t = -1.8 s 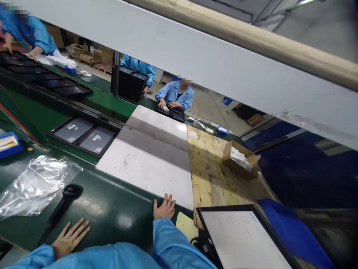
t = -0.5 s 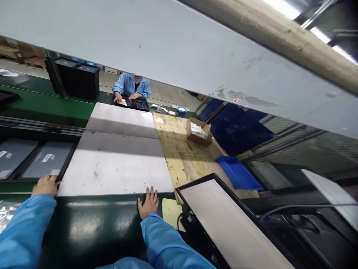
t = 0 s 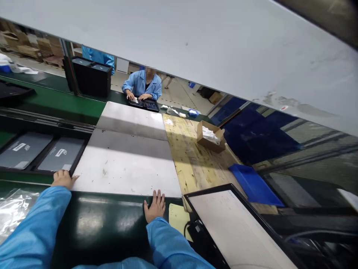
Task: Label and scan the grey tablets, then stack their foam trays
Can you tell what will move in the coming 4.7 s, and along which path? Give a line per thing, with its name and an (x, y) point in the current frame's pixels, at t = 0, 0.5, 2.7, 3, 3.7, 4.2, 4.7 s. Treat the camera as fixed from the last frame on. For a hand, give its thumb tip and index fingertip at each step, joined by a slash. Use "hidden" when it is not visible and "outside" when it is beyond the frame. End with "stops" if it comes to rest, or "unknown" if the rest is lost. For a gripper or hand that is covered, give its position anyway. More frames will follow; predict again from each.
black foam tray with two grey tablets: (40, 155) hidden (111, 201) (111, 201) (111, 201) (113, 222) outside
clear plastic tablet film: (22, 151) hidden (91, 192) (91, 192) (91, 192) (94, 204) (93, 256)
right hand: (147, 201)/(154, 191) (147, 202)/(154, 192) (150, 208)/(154, 193) (150, 207)/(154, 193) (152, 206)/(152, 199) (149, 224)/(152, 213) outside/(165, 251)

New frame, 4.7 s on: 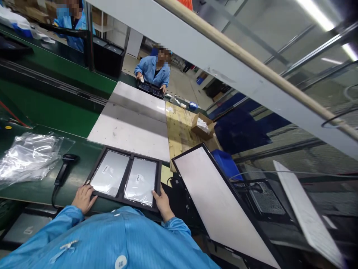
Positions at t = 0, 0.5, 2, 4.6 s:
black foam tray with two grey tablets: (126, 177) (110, 182) (116, 178) (116, 178)
clear plastic tablet film: (110, 173) (94, 179) (100, 174) (100, 174)
left hand: (95, 195)/(94, 190) (79, 205)/(74, 194) (84, 206)/(83, 200) unknown
right hand: (153, 190)/(154, 184) (152, 171)/(153, 176) outside (137, 194)/(136, 186)

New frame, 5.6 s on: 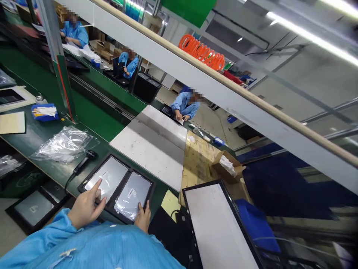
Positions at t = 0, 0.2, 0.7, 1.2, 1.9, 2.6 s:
black handheld barcode scanner: (85, 161) (85, 161) (85, 161) (85, 161) (93, 160) (102, 160)
left hand: (104, 194)/(101, 176) (101, 187)/(104, 170) (91, 166)/(98, 156) (92, 181)/(104, 172) unknown
right hand: (141, 212)/(138, 203) (140, 208)/(140, 203) (126, 201)/(136, 200) (128, 196)/(138, 197) (133, 195)/(144, 198) (136, 197)/(145, 198)

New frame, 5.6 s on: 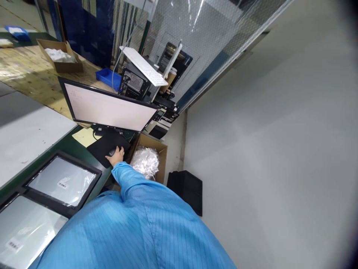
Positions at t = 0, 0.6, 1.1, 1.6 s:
black handheld barcode scanner: hidden hidden (25, 240) (48, 209)

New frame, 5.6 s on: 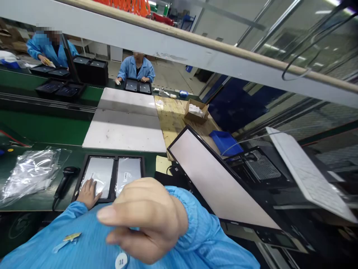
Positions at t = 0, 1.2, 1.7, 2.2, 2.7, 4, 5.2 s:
clear plastic tablet film: (98, 176) (100, 177) (90, 176) (70, 169) hidden hidden hidden
left hand: (97, 190)/(95, 181) (107, 194)/(107, 190) (85, 183)/(81, 187) (70, 180)/(67, 185) unknown
right hand: (99, 239)/(82, 226) (123, 191)/(125, 191) (99, 183)/(100, 182) (97, 178)/(98, 179) (98, 177)/(99, 178) unknown

